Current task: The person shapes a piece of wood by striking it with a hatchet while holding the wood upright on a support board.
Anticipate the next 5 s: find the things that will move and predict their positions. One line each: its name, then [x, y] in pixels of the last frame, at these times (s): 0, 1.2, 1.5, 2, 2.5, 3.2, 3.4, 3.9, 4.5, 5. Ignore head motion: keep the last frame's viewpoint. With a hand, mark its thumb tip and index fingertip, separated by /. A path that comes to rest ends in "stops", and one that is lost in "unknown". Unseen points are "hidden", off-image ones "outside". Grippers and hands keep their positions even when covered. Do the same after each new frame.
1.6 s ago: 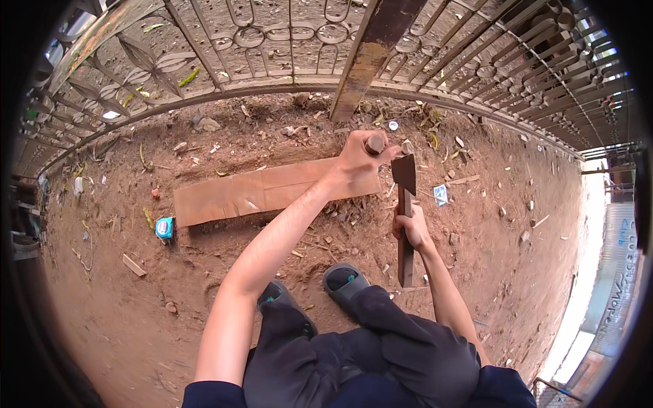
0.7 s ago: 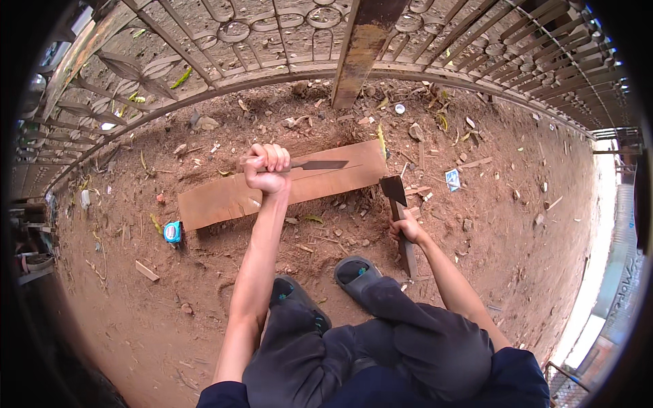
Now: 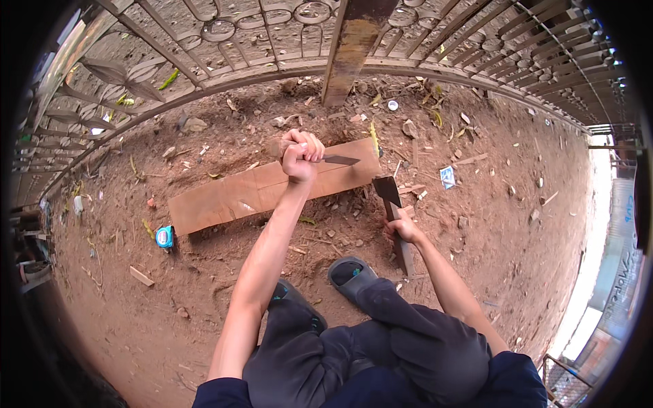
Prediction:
wooden-handled hatchet: [394, 212] [392, 212] [393, 212] [390, 211] [389, 212] [433, 196] [473, 167] [441, 167] [608, 149] hidden
wooden-handled chisel: [316, 155] [342, 134] [352, 143] [363, 132] [369, 128] [378, 131] [376, 132] [384, 134] [377, 137] [384, 134]
left hand: [302, 144]/[300, 152] [359, 115]/[355, 126] [373, 135]/[366, 145] [384, 126]/[373, 136] [385, 124]/[378, 133] [396, 128]/[386, 136] [393, 130]/[383, 136] [400, 133]/[390, 138] [391, 135]/[383, 145] [399, 133]/[393, 138]
right hand: [389, 229]/[390, 223] [387, 228]/[386, 223] [389, 224]/[390, 223] [389, 225]/[390, 226] [388, 225]/[389, 226] [433, 225]/[432, 219] [475, 209]/[472, 201] [448, 195]/[448, 191] [570, 189]/[563, 158] unknown

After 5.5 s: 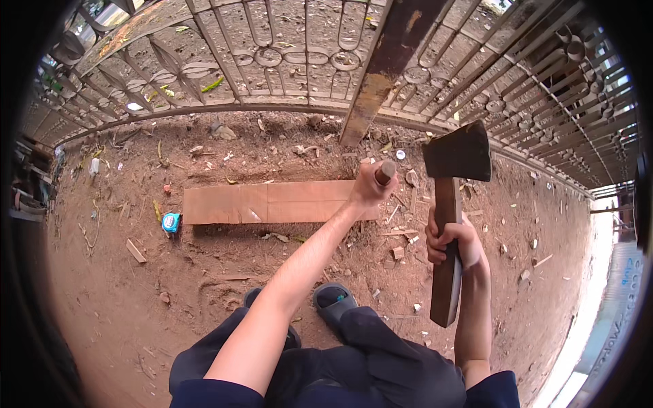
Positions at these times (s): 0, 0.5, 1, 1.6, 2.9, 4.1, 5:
wooden-handled hatchet: [449, 204] [387, 253] [384, 255] [385, 255] [385, 254] [384, 254] [495, 166]
wooden-handled chisel: [383, 175] [375, 174] [318, 184] [340, 180] [341, 181] [385, 171] [387, 168]
left hand: [396, 177]/[390, 179] [394, 179]/[381, 184] [303, 167]/[298, 177] [341, 168]/[332, 176] [340, 169]/[331, 177] [402, 171]/[390, 179] [404, 167]/[392, 178]
right hand: [444, 239]/[442, 232] [381, 262]/[383, 263] [380, 264]/[382, 265] [380, 263]/[383, 265] [381, 263]/[382, 264] [381, 263]/[384, 264] [486, 205]/[480, 194]

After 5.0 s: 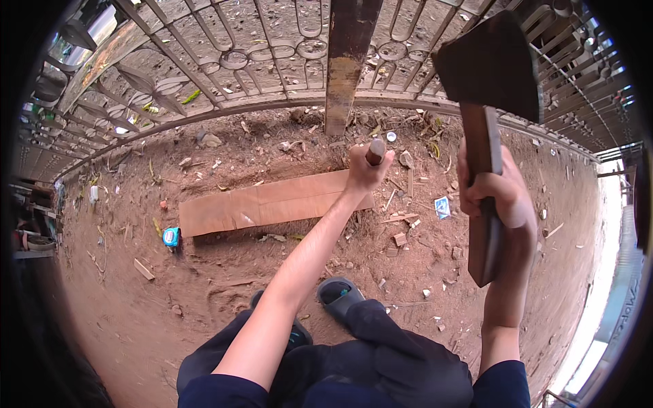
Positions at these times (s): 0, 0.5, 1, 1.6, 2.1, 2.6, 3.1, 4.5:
wooden-handled hatchet: [485, 143] [417, 179] [597, 184] [550, 120] [429, 190] [401, 247] [378, 247] [374, 231]
wooden-handled chisel: [374, 155] [377, 159] [377, 158] [380, 160] [378, 161] [376, 158] [378, 159] [335, 171]
left hand: [392, 152]/[381, 165] [393, 157]/[384, 166] [393, 161]/[385, 167] [397, 160]/[382, 170] [395, 159]/[386, 165] [398, 158]/[386, 168] [396, 160]/[383, 170] [327, 158]/[323, 168]
right hand: [478, 189]/[471, 176] [421, 209]/[423, 205] [590, 159]/[575, 107] [532, 172]/[526, 140] [426, 228]/[426, 223] [401, 262]/[403, 253] [388, 261]/[393, 249] [379, 248]/[390, 238]

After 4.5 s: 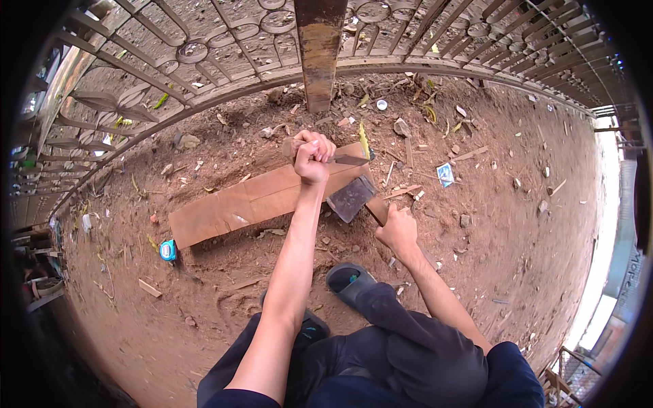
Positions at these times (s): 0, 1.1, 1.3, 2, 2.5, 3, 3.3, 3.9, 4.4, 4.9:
wooden-handled hatchet: [375, 209] [375, 209] [375, 210] [458, 202] [521, 122] [627, 133] [446, 175] [473, 157] [605, 166] [475, 218]
wooden-handled chisel: [324, 154] [368, 134] [369, 132] [383, 131] [383, 134] [389, 133] [386, 133] [384, 135] [382, 132] [381, 130]
left hand: [313, 141]/[310, 153] [389, 131]/[379, 143] [389, 129]/[380, 142] [400, 128]/[388, 139] [400, 132]/[386, 144] [402, 136]/[392, 145] stops
right hand: [383, 226]/[394, 214] [384, 228]/[393, 215] [385, 225]/[393, 216] [453, 234]/[455, 228] [498, 193]/[496, 171] [584, 191]/[572, 152] [446, 199]/[448, 194] [474, 200]/[476, 187] [563, 198]/[561, 167] [463, 256]/[460, 244]

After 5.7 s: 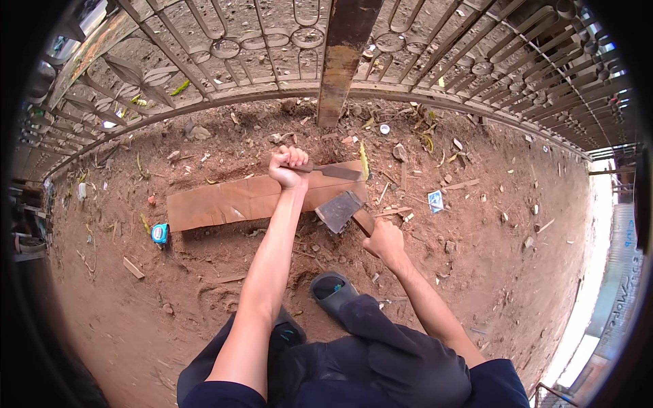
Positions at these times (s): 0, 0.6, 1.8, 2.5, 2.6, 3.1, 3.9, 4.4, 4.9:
wooden-handled hatchet: [361, 219] [370, 219] [358, 244] stops
wooden-handled chisel: [314, 168] [189, 148] [160, 260] [188, 263] [181, 258] [224, 174] [260, 171] [268, 172] [266, 174]
long reddish wooden plank: [265, 198] [265, 198] [258, 200] [291, 199] [289, 195] stops
left hand: [284, 152]/[285, 161] [175, 108]/[168, 124] [162, 237]/[164, 225] [182, 238]/[189, 228] [175, 230]/[183, 225] [219, 144]/[221, 165] [278, 163]/[273, 178] stops
right hand: [371, 239]/[380, 229] [376, 237]/[383, 229] [308, 215]/[299, 167] [344, 208]/[336, 165] [347, 206]/[345, 170] [367, 254]/[368, 232] [366, 248]/[364, 231] stops

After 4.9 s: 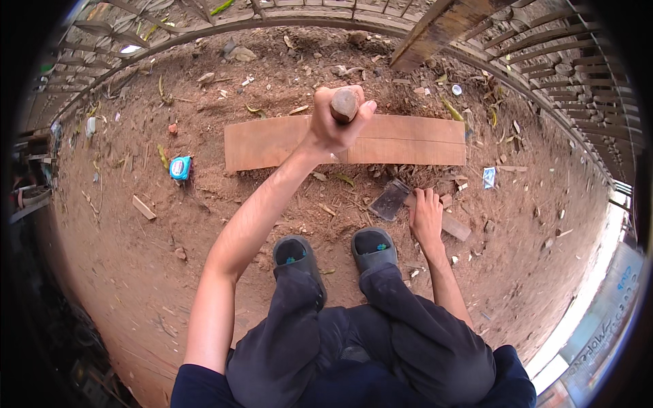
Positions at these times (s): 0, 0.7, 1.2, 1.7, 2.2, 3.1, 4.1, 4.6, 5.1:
wooden-handled hatchet: [411, 205] [411, 205] [416, 206] [410, 209] [453, 201] [447, 139] hidden hidden [423, 142]
wooden-handled chisel: [343, 108] [352, 103] [358, 107] [351, 105] [351, 106] [356, 113] [367, 111] [374, 107] [373, 113]
left hand: [367, 102]/[353, 118] [374, 100]/[358, 116] [377, 107]/[357, 120] [374, 105]/[355, 118] [372, 109]/[358, 120] [377, 120]/[362, 123] [385, 117]/[363, 123] [384, 114]/[363, 121] [384, 120]/[372, 120]
right hand: [414, 209]/[418, 191] [413, 208]/[417, 190] [419, 216]/[426, 197] [410, 222]/[424, 206] [440, 225]/[438, 208] [440, 192]/[438, 177] unknown

